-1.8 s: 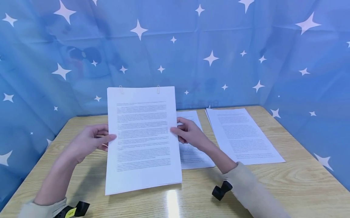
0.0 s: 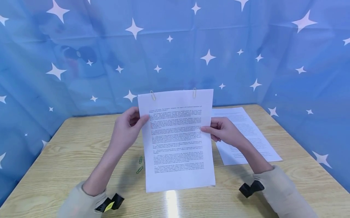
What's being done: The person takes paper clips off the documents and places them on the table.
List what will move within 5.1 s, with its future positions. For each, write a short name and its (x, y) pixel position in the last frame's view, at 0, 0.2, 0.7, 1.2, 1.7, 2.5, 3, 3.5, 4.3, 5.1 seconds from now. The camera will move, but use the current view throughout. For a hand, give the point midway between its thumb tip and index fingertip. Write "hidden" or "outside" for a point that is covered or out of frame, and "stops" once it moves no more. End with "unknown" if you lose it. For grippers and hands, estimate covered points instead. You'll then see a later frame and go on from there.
yellow paper clip: (153, 96) (153, 96) (152, 99) (151, 102) (150, 105) (141, 100) (133, 99) (131, 113) (132, 142) (136, 161)
left hand: (152, 115) (150, 107) (151, 97) (154, 100) (152, 104) (144, 100) (134, 98) (133, 111) (136, 139) (140, 159)

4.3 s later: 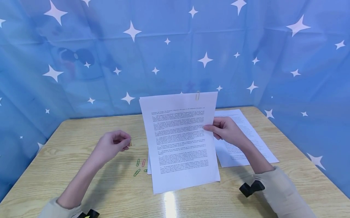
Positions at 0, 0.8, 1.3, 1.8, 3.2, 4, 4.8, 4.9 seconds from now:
yellow paper clip: (130, 144) (134, 163) (135, 165) (135, 165) hidden hidden hidden hidden
yellow paper clip: (197, 96) (197, 96) (197, 95) (196, 96) (193, 98) (191, 100) (189, 101) (188, 101)
left hand: (134, 141) (138, 161) (139, 166) (138, 165) (146, 124) (153, 110) (166, 100) (169, 100)

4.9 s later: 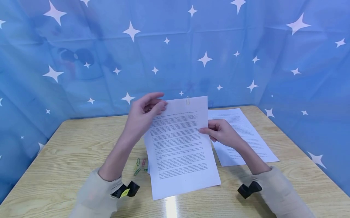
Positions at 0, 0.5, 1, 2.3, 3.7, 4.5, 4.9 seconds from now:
yellow paper clip: (188, 101) (186, 101) (185, 103) (184, 105) (170, 107) (152, 124) (147, 131)
left hand: (168, 100) (181, 100) (189, 102) (191, 104) (174, 107) (155, 121) (149, 129)

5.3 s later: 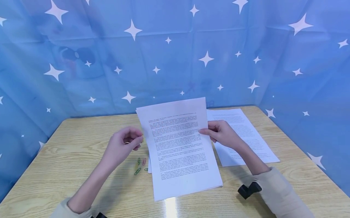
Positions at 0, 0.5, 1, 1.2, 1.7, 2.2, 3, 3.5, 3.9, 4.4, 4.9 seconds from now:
stack of printed white pages: (178, 147) (178, 147) (178, 147) (178, 147) (178, 147) (178, 147) (181, 143) (183, 134) (179, 133) (165, 130) (149, 128)
yellow paper clip: (143, 140) (140, 154) (139, 163) (140, 164) (141, 165) stops
left hand: (146, 138) (144, 151) (143, 159) (145, 161) (146, 163) (146, 152) (153, 131) (159, 131) (155, 131) (142, 129) (126, 124)
right hand: (204, 132) (204, 132) (204, 133) (204, 132) (204, 133) (204, 133) (207, 129) (210, 123) (208, 122) (200, 128) (184, 130)

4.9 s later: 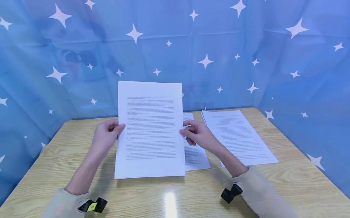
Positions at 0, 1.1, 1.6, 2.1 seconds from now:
stack of printed white pages: (150, 129) (118, 134) (109, 138) hidden
left hand: (128, 125) (96, 126) (87, 128) unknown
right hand: (184, 130) (151, 131) (141, 134) unknown

